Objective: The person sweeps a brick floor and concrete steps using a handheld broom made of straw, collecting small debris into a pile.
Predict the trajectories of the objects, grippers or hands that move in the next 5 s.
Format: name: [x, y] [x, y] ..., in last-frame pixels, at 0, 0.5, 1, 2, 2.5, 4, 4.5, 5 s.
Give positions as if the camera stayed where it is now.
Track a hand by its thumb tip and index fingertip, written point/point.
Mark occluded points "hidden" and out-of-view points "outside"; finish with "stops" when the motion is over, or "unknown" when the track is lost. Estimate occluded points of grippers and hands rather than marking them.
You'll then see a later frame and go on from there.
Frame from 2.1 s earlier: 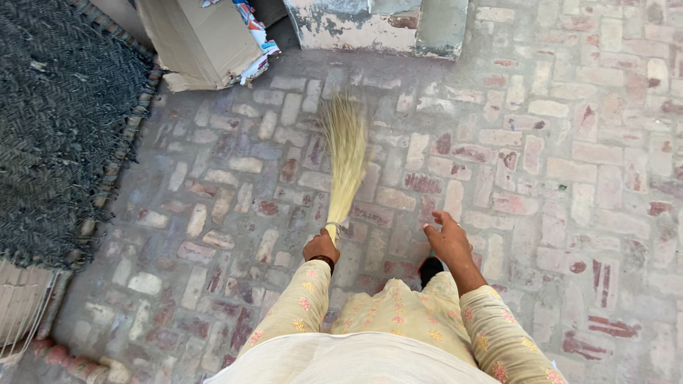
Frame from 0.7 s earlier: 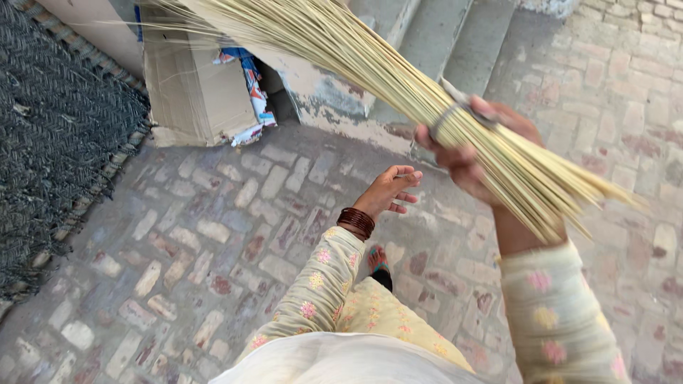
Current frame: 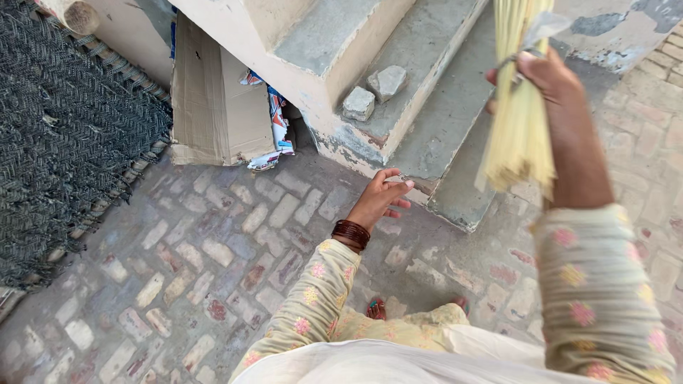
straw broom: [523, 43] [506, 37] outside outside outside [439, 3] outside [441, 29]
left hand: [409, 182]/[398, 172] [481, 129]/[460, 129] [466, 60]/[442, 48] outside outside [390, 14]/[379, 18] outside outside/[396, 2]
right hand: [523, 62]/[518, 34] [670, 63]/[601, 94] outside outside outside [422, 31]/[430, 35] [420, 19]/[427, 24] [421, 67]/[443, 69]

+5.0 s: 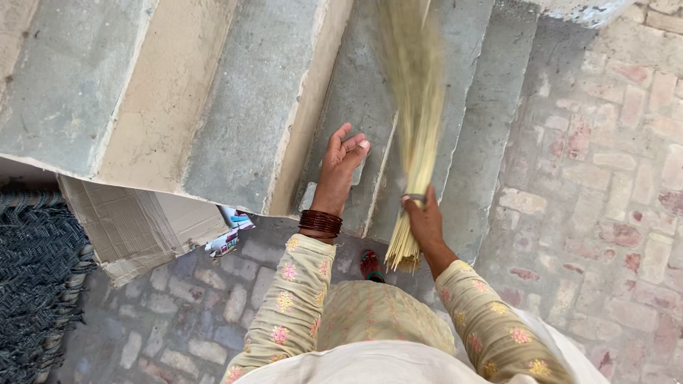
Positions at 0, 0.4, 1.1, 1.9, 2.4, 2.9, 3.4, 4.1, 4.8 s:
straw broom: [419, 128] [412, 186] [511, 294] [457, 231] [451, 136] [436, 113] [450, 121] [539, 247] [592, 295]
left hand: [364, 142]/[351, 124] [384, 186]/[370, 162] [464, 313]/[441, 273] [470, 277]/[452, 250] [436, 182]/[422, 164] [430, 132]/[419, 118] [438, 118]/[426, 103] [495, 205]/[478, 181] [561, 290]/[540, 259]
right hand: [405, 196]/[432, 178] [445, 297]/[461, 262] outside/[536, 374] [459, 331]/[474, 301] [445, 212]/[463, 191] [428, 174]/[450, 158] [437, 170]/[441, 163] [509, 309]/[532, 301] [561, 370]/[585, 351]

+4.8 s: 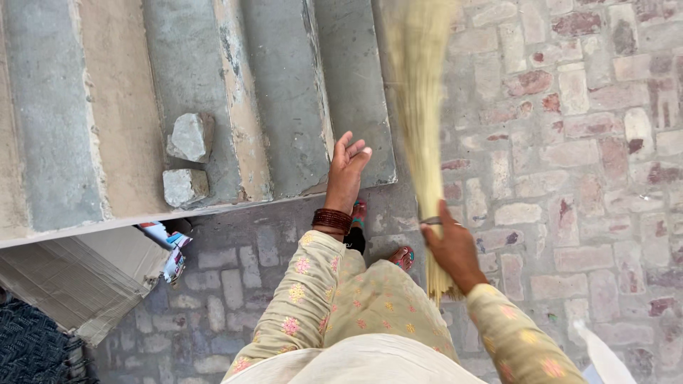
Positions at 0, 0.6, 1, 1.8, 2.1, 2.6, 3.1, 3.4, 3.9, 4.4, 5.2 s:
straw broom: [423, 144] [401, 54] outside outside [361, 1] [441, 153] [486, 108] [504, 141] [520, 86] [477, 26] outside
left hand: [366, 151]/[351, 133] [394, 145]/[371, 121] [349, 59]/[325, 48] [328, 72]/[303, 56] [341, 76]/[325, 49] [367, 215]/[379, 188] [425, 193]/[421, 146] [445, 213]/[449, 176] [449, 176]/[450, 134] [416, 110]/[413, 78] [408, 38]/[386, 9]
right hand: [423, 227]/[443, 199] [415, 115]/[411, 110] [426, 56]/[417, 71] [419, 25]/[410, 42] [432, 37]/[428, 48] [519, 104]/[507, 106] [564, 181]/[545, 176] [583, 201]/[559, 195] [586, 156]/[564, 155] [529, 24]/[511, 38] outside

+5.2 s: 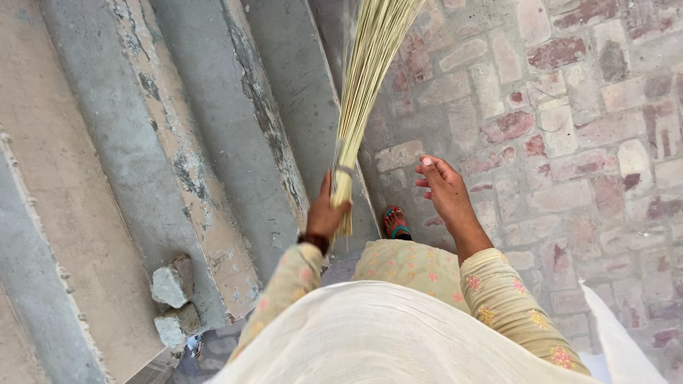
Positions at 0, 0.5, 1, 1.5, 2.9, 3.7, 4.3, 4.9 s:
straw broom: [357, 101] [378, 81] [472, 113] [680, 131] [462, 34] outside outside outside
left hand: [350, 207]/[325, 171] [374, 170]/[348, 140] [441, 204]/[430, 170] [500, 230]/[518, 190] [469, 108]/[448, 101] [503, 56]/[478, 34] [505, 45]/[483, 22] [562, 18]/outside
right hand: [427, 160]/[419, 158] [471, 154]/[458, 152] [561, 154]/[538, 153] [629, 140]/[598, 135] [652, 67]/[612, 70] outside outside outside

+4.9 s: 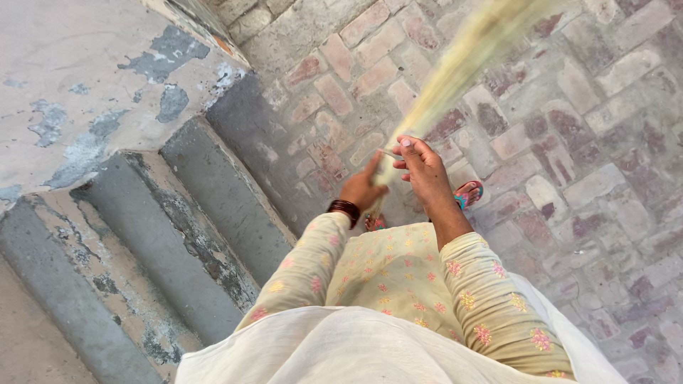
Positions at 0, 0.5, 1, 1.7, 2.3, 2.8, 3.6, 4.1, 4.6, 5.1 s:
straw broom: [440, 96] [436, 63] outside outside outside outside outside outside outside outside
left hand: [386, 191]/[378, 150] [456, 139]/[438, 125] [547, 157]/[553, 125] [516, 19]/[491, 32] outside outside outside outside outside outside
right hand: [406, 142]/[398, 140] [531, 73]/[507, 77] [614, 38]/[581, 46] outside outside outside outside outside outside outside

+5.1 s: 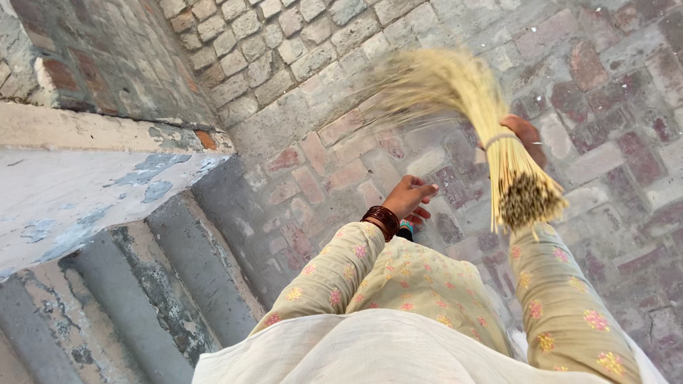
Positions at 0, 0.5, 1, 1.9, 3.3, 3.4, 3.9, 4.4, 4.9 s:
straw broom: [486, 117] [497, 112] [515, 68] [546, 58] [482, 107] [489, 104] [658, 184] [607, 77] outside
left hand: [436, 186]/[424, 185] [511, 105]/[526, 105] [557, 117]/[550, 95] [579, 114]/[565, 80] [453, 132]/[455, 142] [454, 131]/[453, 142] [487, 119]/[482, 131] [529, 95]/[510, 109] outside/[662, 75]
right hand: [509, 137]/[507, 118] [511, 173]/[553, 139] [601, 205]/[537, 183] [575, 244]/[512, 219] [487, 161]/[467, 170] [489, 163]/[472, 171] [630, 191]/[603, 188] [609, 127]/[576, 120] outside

